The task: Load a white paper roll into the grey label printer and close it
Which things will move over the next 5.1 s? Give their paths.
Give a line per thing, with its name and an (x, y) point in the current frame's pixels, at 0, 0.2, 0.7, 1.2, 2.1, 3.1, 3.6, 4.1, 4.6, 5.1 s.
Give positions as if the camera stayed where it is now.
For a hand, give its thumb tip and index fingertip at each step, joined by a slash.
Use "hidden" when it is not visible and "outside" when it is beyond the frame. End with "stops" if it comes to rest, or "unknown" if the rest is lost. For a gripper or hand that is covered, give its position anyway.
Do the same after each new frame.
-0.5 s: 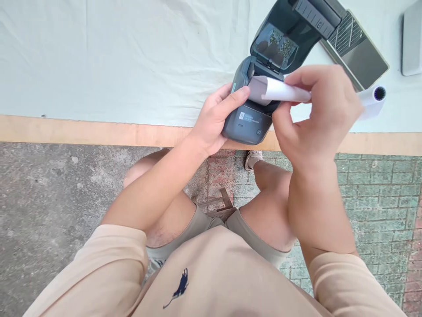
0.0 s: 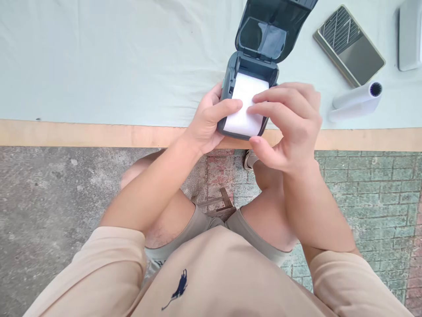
grey label printer: (249, 92) (257, 97) (258, 98) (256, 100) (263, 106) (259, 99) (260, 100) (260, 101) (260, 104) (258, 98)
white paper roll with narrow core: (248, 99) (257, 107) (255, 122) (256, 124) (284, 111) (334, 96) (322, 101) stops
white paper roll with wide black core: (357, 99) (357, 99) (357, 99) (357, 99) (357, 99) (357, 99) (357, 99) outside (281, 90) (262, 107)
left hand: (246, 94)/(247, 87) (253, 112)/(252, 89) (242, 83)/(257, 87) (231, 74)/(255, 91) (255, 103)/(262, 99) (238, 86)/(259, 96) (242, 89)/(260, 97) (246, 90)/(262, 95) (254, 102)/(258, 101) (244, 86)/(252, 97)
right hand: (252, 134)/(253, 114) (324, 95)/(319, 53) (298, 90)/(289, 61) (268, 97)/(278, 57) (309, 87)/(284, 97) (304, 104)/(312, 93) unknown

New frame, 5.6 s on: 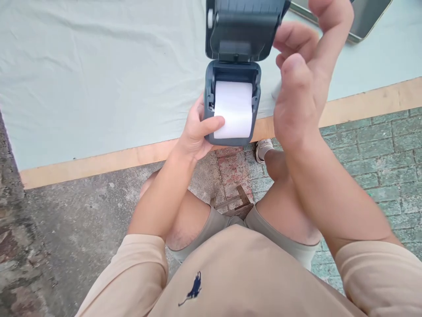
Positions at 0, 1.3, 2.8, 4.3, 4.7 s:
white paper roll with narrow core: (297, 78) (297, 78) (297, 78) (252, 80) (254, 77)
white paper roll with wide black core: (233, 107) (239, 104) (342, 71) stops
left hand: (227, 108)/(228, 92) (204, 85)/(230, 91) (215, 85)/(227, 92) (224, 92)/(236, 90) (225, 92)/(235, 88)
right hand: (285, 70)/(306, 0) (304, 33)/(291, 68) (354, 75)/(388, 26) (260, 88)/(236, 66) (261, 86)/(248, 69)

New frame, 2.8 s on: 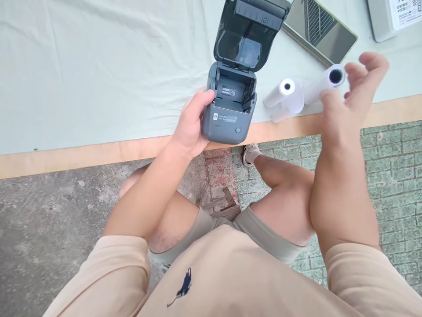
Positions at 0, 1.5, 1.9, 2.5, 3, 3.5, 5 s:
white paper roll with narrow core: (282, 95) (247, 86) (249, 84) (242, 91) (239, 89) (240, 101) (229, 121)
left hand: (213, 86)/(223, 94) (221, 95)/(232, 94) (221, 95)/(231, 92) (217, 91)/(223, 94) (215, 91)/(223, 94) (220, 97)/(230, 94) (209, 87)/(225, 95)
right hand: (329, 95)/(354, 59) (255, 95)/(234, 71) (255, 93)/(245, 75) (254, 105)/(238, 77) (260, 102)/(249, 80) (248, 103)/(247, 81) (234, 100)/(244, 68)

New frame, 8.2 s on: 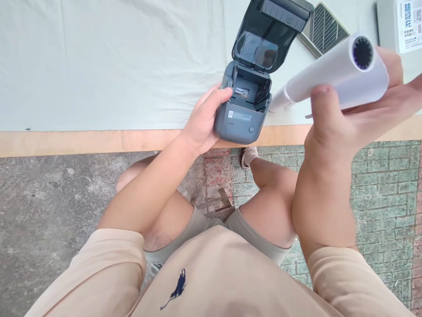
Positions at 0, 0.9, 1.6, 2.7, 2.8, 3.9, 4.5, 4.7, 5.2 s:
grey label printer: (243, 99) (244, 98) (245, 102) (219, 106) (219, 106) (210, 99) (218, 107) (217, 100) (213, 94)
white paper roll with wide black core: (336, 73) (242, 109) (234, 132) (209, 127) (208, 127) (200, 93) (219, 113) (224, 100) (365, 80)
left hand: (232, 84)/(242, 92) (243, 107)/(239, 88) (241, 96)/(239, 83) (206, 89)/(219, 82) (207, 88)/(219, 81) (191, 82)/(205, 76) (216, 92)/(223, 90) (210, 87)/(216, 86) (199, 74)/(201, 89)
right hand: (306, 96)/outside (287, 102)/(286, 73) (251, 113)/(275, 58) (234, 103)/(242, 60) (233, 104)/(242, 58) (257, 73)/(262, 76) (229, 113)/(225, 88) (235, 102)/(232, 77) (331, 92)/(331, 75)

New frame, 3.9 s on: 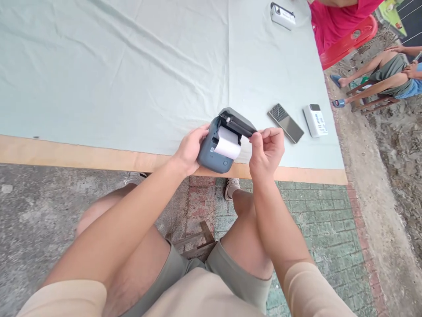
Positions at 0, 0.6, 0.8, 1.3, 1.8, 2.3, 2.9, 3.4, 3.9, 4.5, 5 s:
grey label printer: (223, 143) (228, 148) (228, 144) (225, 140) (229, 139) (226, 140) (228, 140) (228, 142) (232, 139) (236, 144) (236, 143)
white paper roll with narrow core: (270, 148) (270, 148) (270, 148) (270, 148) (270, 148) (266, 148) (246, 137) (240, 140) (232, 145) (234, 161) (237, 158)
white paper roll with wide black core: (228, 142) (231, 153) (239, 148) (306, 148) (291, 154) stops
left hand: (213, 131)/(222, 130) (228, 139)/(232, 139) (225, 136)/(228, 136) (219, 128)/(218, 136) (222, 129)/(222, 135) (221, 128)/(222, 135) (224, 133)/(228, 131) (224, 136)/(229, 134) (229, 144)/(229, 131) (237, 142)/(235, 132) (224, 131)/(237, 135)
right hand: (255, 135)/(256, 136) (231, 153)/(230, 137) (237, 146)/(237, 132) (292, 150)/(290, 140) (275, 155)/(290, 140) (262, 151)/(272, 141) (238, 141)/(246, 124) (237, 139)/(234, 134) (260, 150)/(258, 134) (246, 149)/(250, 125) (247, 151)/(257, 124)

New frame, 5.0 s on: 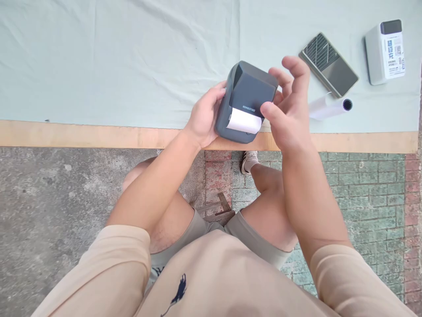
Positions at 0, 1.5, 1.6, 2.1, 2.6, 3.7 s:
white paper roll with narrow core: (245, 122) (300, 96) (293, 99) (286, 108) stops
white paper roll with wide black core: (332, 107) (332, 107) (332, 107) (332, 107) (349, 89) (250, 111)
left hand: (228, 86)/(246, 88) (230, 75)/(249, 83) (230, 75)/(250, 83) (232, 77)/(247, 85) (235, 76)/(249, 85) (246, 108)/(249, 91)
right hand: (261, 110)/(278, 66) (301, 95)/(305, 85) (290, 100)/(302, 86) (318, 105)/(343, 81) (333, 107)/(360, 84) (294, 80)/(323, 31)

